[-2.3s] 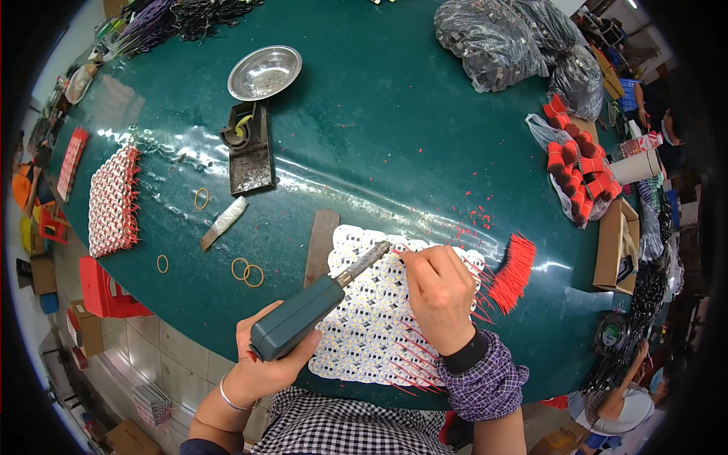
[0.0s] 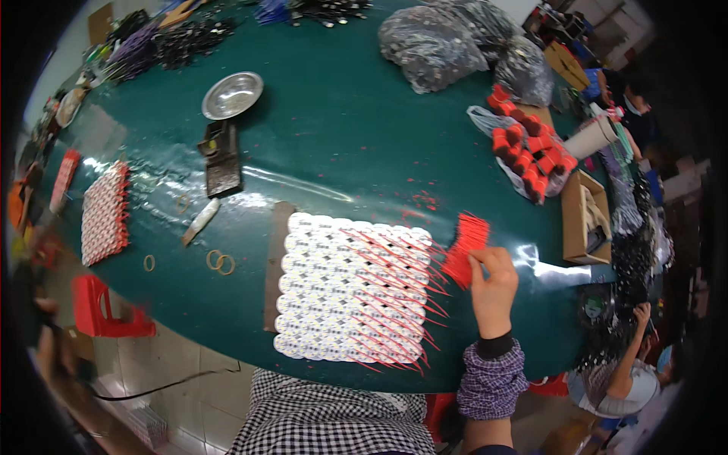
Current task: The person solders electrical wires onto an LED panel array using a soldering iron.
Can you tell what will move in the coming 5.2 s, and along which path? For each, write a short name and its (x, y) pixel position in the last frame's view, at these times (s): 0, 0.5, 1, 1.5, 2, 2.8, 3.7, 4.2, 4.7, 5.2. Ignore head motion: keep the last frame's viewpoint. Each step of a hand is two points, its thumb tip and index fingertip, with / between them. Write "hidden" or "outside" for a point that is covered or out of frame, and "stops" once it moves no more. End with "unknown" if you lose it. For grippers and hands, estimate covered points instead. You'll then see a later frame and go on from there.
dark green soldering gun: hidden (191, 298) (188, 297) (186, 295) (200, 336) (242, 291) (275, 308) (269, 310) (256, 316) (274, 321)
small bunch of red wires: (457, 273) (461, 273) (437, 257) (452, 266) (480, 260) (347, 251) (346, 262) (346, 262) (364, 278) (349, 277)
left hand: (46, 326)/(43, 302) (196, 336)/(195, 306) (195, 301)/(191, 310) (197, 333)/(192, 301) (215, 371)/(202, 334) (258, 322)/(249, 303) (279, 331)/(272, 315) (274, 334)/(268, 320) (267, 339)/(260, 317) (279, 345)/(272, 325)
right hand: (473, 258)/(474, 255) (472, 259)/(475, 254) (450, 250)/(449, 249) (464, 252)/(465, 251) (488, 260)/(486, 252) (363, 259)/(358, 249) (366, 275)/(356, 258) (363, 272)/(355, 260) (384, 294)/(376, 274) (369, 289)/(360, 272)

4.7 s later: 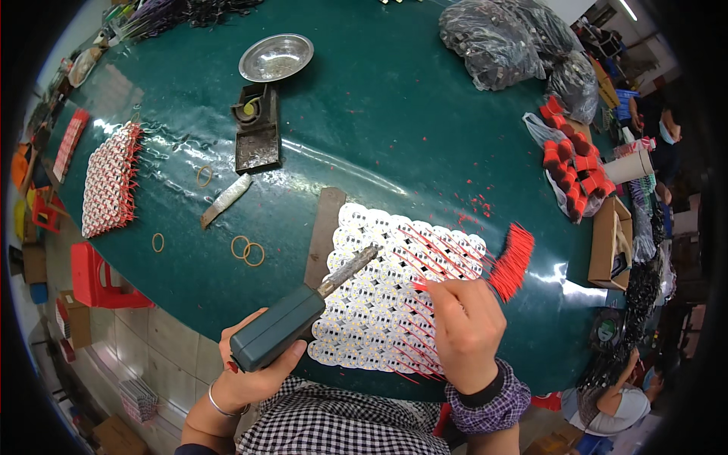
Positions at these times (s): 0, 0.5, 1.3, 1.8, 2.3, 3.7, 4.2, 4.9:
dark green soldering gun: (291, 318) (311, 325) (315, 323) (316, 321) (314, 321) (306, 329) (291, 336) (311, 341)
small bunch of red wires: (421, 287) (399, 281) (397, 281) (398, 280) (399, 280) (393, 282) (399, 301) (396, 301)
left hand: (302, 346)/(296, 320) (316, 352)/(310, 330) (318, 350)/(311, 336) (317, 349)/(313, 332) (317, 351)/(311, 336) (309, 357)/(304, 342) (300, 364)/(296, 344) (312, 368)/(308, 351)
right hand: (439, 305)/(436, 284) (419, 296)/(414, 278) (417, 296)/(412, 277) (416, 296)/(413, 277) (417, 296)/(413, 276) (411, 301)/(408, 280) (417, 314)/(413, 298) (413, 317)/(409, 300)

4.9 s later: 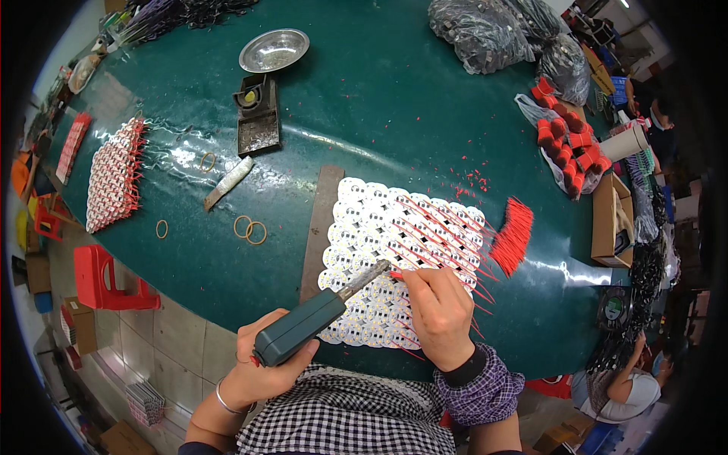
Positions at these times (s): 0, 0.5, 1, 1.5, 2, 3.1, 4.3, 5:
dark green soldering gun: (313, 318) (297, 323) (300, 323) (315, 317) (301, 324) (297, 326) (309, 338) (294, 339)
small bunch of red wires: (397, 275) (397, 275) (395, 276) (393, 272) (393, 277) (387, 276) (392, 291) (386, 297)
left hand: (315, 346)/(310, 328) (306, 351)/(302, 330) (308, 350)/(303, 329) (316, 345)/(313, 329) (307, 351)/(302, 330) (303, 355)/(299, 339) (311, 365)/(305, 349) (300, 367)/(295, 348)
right hand: (416, 292)/(410, 273) (414, 291)/(411, 272) (412, 294)/(408, 275) (408, 289)/(405, 269) (407, 289)/(404, 272) (407, 297)/(402, 275) (409, 310)/(404, 293) (402, 311)/(397, 297)

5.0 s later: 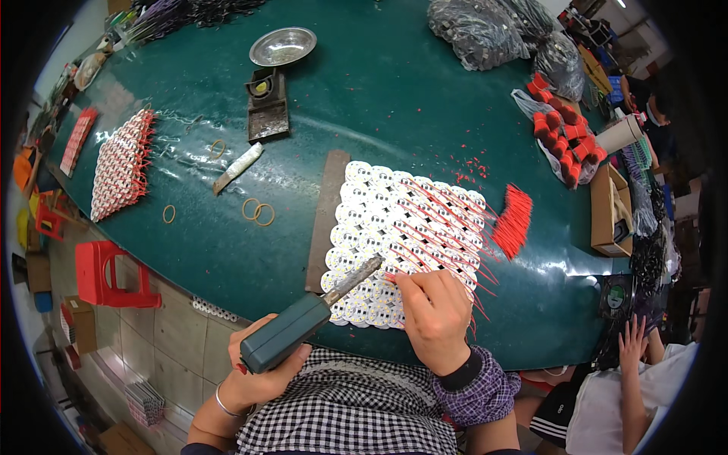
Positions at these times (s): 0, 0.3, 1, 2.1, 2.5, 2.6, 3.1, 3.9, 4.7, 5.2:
dark green soldering gun: (299, 321) (305, 322) (315, 318) (307, 325) (307, 324) (304, 324) (307, 323) (303, 336) (305, 338) (297, 339)
small bunch of red wires: (391, 278) (393, 275) (395, 273) (389, 277) (388, 277) (388, 277) (388, 277) (395, 292) (395, 293) (384, 296)
left hand: (305, 351)/(301, 330) (308, 350)/(304, 330) (316, 346)/(313, 329) (308, 352)/(305, 333) (309, 351)/(305, 337) (308, 351)/(304, 338) (310, 350)/(306, 337) (306, 363)/(303, 344) (308, 365)/(305, 349) (303, 367)/(298, 347)
right hand: (407, 292)/(403, 277) (409, 290)/(405, 274) (410, 289)/(406, 270) (405, 291)/(402, 278) (405, 291)/(401, 278) (405, 291)/(401, 278) (404, 290)/(400, 277) (407, 301)/(407, 292) (408, 304)/(404, 294) (400, 307)/(396, 295)

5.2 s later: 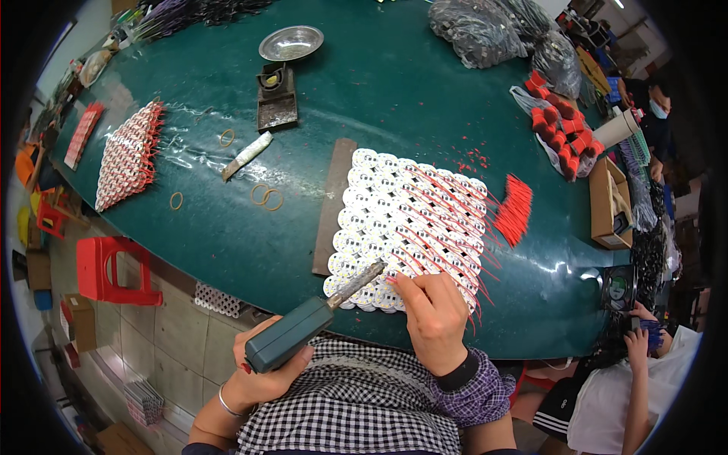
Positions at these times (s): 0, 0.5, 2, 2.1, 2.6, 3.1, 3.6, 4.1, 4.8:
dark green soldering gun: (303, 324) (307, 327) (310, 342) (310, 342) (296, 343) (300, 346) (298, 348) (261, 340) (243, 310)
small bunch of red wires: (390, 280) (390, 280) (395, 296) (394, 296) hidden hidden hidden hidden hidden
left hand: (308, 353)/(303, 332) (309, 355)/(305, 336) (312, 366)/(307, 349) (312, 367)/(306, 351) (305, 371)/(299, 352) (303, 370)/(298, 353) (302, 371)/(296, 357) (282, 370)/(273, 342) (257, 329)/(242, 300)
right hand: (406, 292)/(402, 279) (403, 292)/(399, 283) (406, 306)/(402, 301) (408, 310)/(401, 298) (405, 305)/(403, 299) (398, 311)/(394, 301) (398, 311)/(394, 301) (468, 276)/(470, 271) (501, 230)/(501, 227)

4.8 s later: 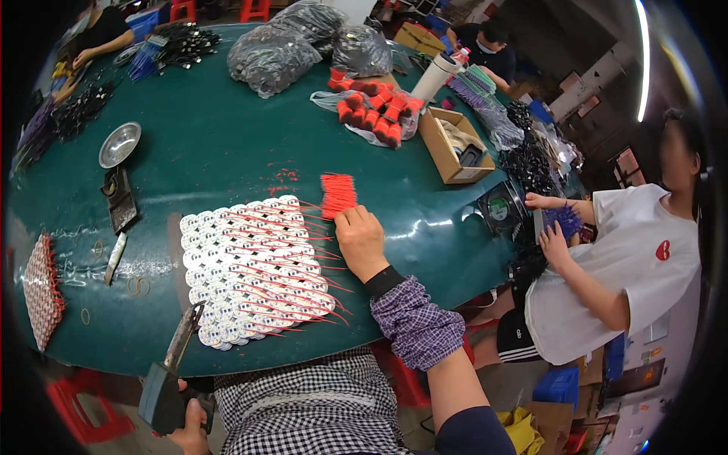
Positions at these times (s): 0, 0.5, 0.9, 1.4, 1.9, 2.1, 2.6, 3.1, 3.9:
dark green soldering gun: (168, 387) (171, 393) (168, 388) (167, 397) (190, 406) (202, 407) (208, 406) (208, 405) (207, 399)
small bunch of red wires: (334, 214) (336, 216) (342, 217) (346, 221) (246, 334) (245, 340) (244, 340) (242, 340) (252, 334)
left hand: (186, 399)/(164, 379) (193, 406)/(169, 386) (193, 402)/(172, 381) (191, 409)/(171, 390) (214, 428)/(200, 411) (219, 427)/(205, 411) (220, 421)/(205, 408) (221, 420)/(209, 412) (221, 415)/(205, 400)
right hand: (342, 225)/(340, 223) (345, 224)/(339, 218) (350, 220)/(348, 216) (354, 224)/(349, 220) (263, 335)/(248, 327) (263, 342)/(249, 332) (264, 344)/(247, 334) (266, 346)/(248, 333) (270, 337)/(255, 326)

